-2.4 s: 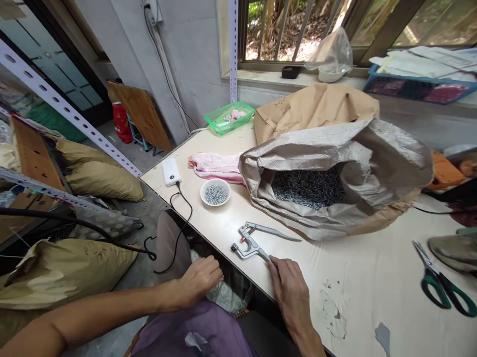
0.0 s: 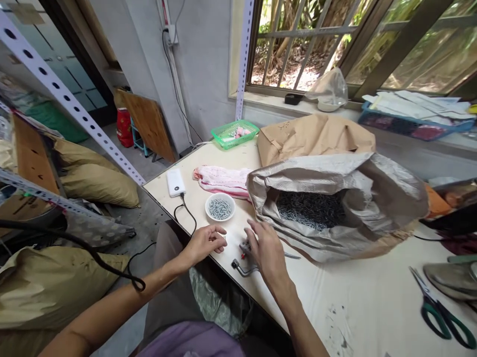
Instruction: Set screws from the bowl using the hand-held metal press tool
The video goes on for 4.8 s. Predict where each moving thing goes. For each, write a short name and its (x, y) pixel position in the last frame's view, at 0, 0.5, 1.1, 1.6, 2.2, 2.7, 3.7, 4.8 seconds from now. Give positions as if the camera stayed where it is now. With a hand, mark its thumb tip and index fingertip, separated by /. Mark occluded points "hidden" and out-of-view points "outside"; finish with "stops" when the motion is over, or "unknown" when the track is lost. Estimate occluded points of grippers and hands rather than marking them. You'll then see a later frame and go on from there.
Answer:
metal press pliers: (252, 260) (256, 263) (257, 265) (255, 267) (255, 269) (253, 269) (269, 272) (250, 266)
small silver screw: (226, 236) (241, 256) (238, 259) (234, 263) (235, 266) (235, 267) hidden hidden
left hand: (232, 242)/(226, 236) (243, 258)/(238, 255) (239, 261)/(234, 263) (235, 267)/(228, 269) (234, 270)/(228, 271) (235, 270)/(229, 271) (262, 279)/(261, 265) unknown
right hand: (248, 228)/(245, 222) (266, 278)/(261, 267) (268, 277)/(262, 269) (269, 279)/(261, 269) (269, 281)/(261, 269) (264, 281)/(273, 247) (277, 281)/(272, 273) (270, 286)/(265, 285)

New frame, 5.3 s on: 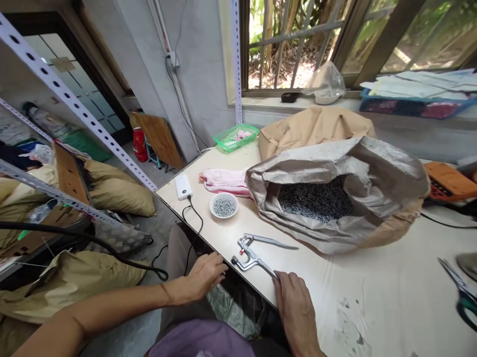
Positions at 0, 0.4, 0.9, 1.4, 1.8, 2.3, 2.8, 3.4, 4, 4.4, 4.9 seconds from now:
left hand: (223, 275)/(223, 276) (224, 207)/(224, 208) (222, 205)/(226, 206) (236, 251)/(234, 252) (237, 253)/(233, 254) (236, 258)/(231, 257) (242, 281)/(247, 281) (237, 253)/(232, 257) (236, 259)/(229, 260) stops
right hand: (275, 278)/(272, 276) (274, 278)/(273, 273) (274, 278)/(273, 274) (272, 275)/(269, 268) (272, 274)/(269, 270) (271, 274)/(267, 271) (286, 240)/(276, 241) (273, 270)/(268, 263) (272, 272)/(267, 263) (263, 268)/(269, 231) (266, 267)/(267, 240)

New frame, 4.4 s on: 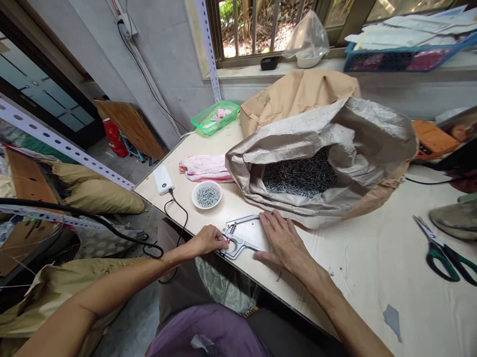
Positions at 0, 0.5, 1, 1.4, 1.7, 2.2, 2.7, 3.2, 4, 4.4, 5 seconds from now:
metal press pliers: (241, 240) (241, 241) (245, 243) (242, 241) (240, 242) (238, 242) (236, 242) (236, 244) (237, 243) (236, 242) (251, 247)
left hand: (228, 246)/(221, 248) (228, 246)/(221, 249) (242, 246)/(241, 232) (225, 246)/(220, 249) (223, 246)/(220, 248) (222, 244)/(219, 246) (218, 243)/(217, 245) (219, 243)/(217, 246) (220, 243)/(218, 245) (220, 242)/(217, 244) (251, 259)/(258, 237)
right hand: (255, 251)/(258, 214) (257, 250)/(257, 223) (258, 251)/(259, 225) (258, 252)/(259, 225) (257, 251)/(259, 223) (252, 252)/(258, 223) (266, 229)/(261, 228) (254, 260)/(265, 230) (255, 256)/(264, 230) (256, 256)/(261, 234) (262, 257)/(262, 238)

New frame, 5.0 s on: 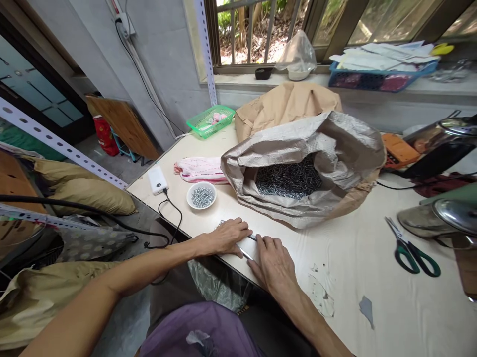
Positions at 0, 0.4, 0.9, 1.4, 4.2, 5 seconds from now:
metal press pliers: (243, 246) (246, 242) (233, 237) (233, 237) (235, 234) (232, 233)
small silver screw: hidden hidden hidden hidden (216, 209) (218, 240)
left hand: (243, 257)/(250, 236) (252, 245)/(245, 241) (225, 228)/(222, 223) (224, 238)/(223, 241) (214, 211)/(214, 213) (219, 242)/(218, 242)
right hand: (254, 256)/(254, 237) (262, 241)/(257, 244) (260, 251)/(264, 225) (249, 246)/(247, 245) (251, 240)/(248, 226) (233, 246)/(229, 233)

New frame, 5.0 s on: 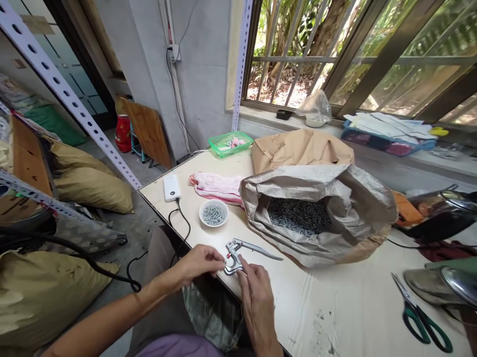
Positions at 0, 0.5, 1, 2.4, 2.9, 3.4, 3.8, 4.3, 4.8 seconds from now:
left hand: (227, 266)/(223, 265) (228, 261)/(223, 264) (233, 263)/(221, 263) (220, 288)/(230, 290) (219, 263)/(217, 269) (224, 267)/(216, 268) (216, 267)/(214, 268) (218, 264)/(215, 264) (225, 256)/(219, 258)
right hand: (240, 272)/(236, 258) (252, 275)/(246, 268) (252, 274)/(247, 268) (261, 245)/(253, 247) (255, 274)/(250, 264) stops

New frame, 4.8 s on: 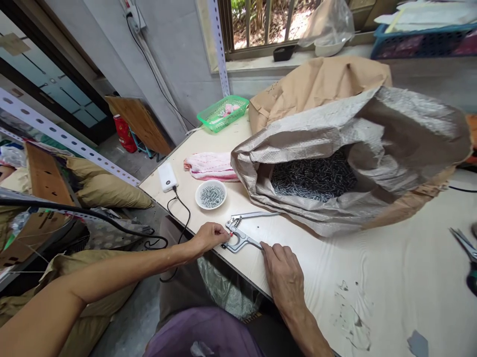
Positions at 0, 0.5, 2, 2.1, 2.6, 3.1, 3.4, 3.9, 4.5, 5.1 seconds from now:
metal press pliers: (243, 236) (244, 236) (245, 245) (245, 244) (244, 246) (244, 246) (246, 247) (259, 250) (253, 246) (243, 243)
small silver screw: (229, 235) hidden (230, 249) (229, 249) (229, 250) (230, 249) hidden hidden hidden hidden
left hand: (231, 236)/(227, 239) (232, 258)/(240, 259) (228, 248)/(228, 253) (227, 250)/(228, 255) (227, 249)/(228, 253) (226, 249)/(226, 252) (236, 252)/(232, 240) (257, 263)/(259, 240) (253, 248)/(252, 224) (227, 244)/(226, 246)
right hand: (268, 250)/(262, 243) (273, 222)/(259, 214) (267, 252)/(258, 244) (267, 253)/(258, 244) (259, 251)/(264, 217) (261, 252)/(263, 223) (263, 253)/(263, 232) (272, 261)/(270, 243) (266, 261)/(277, 231) (267, 260)/(265, 260)

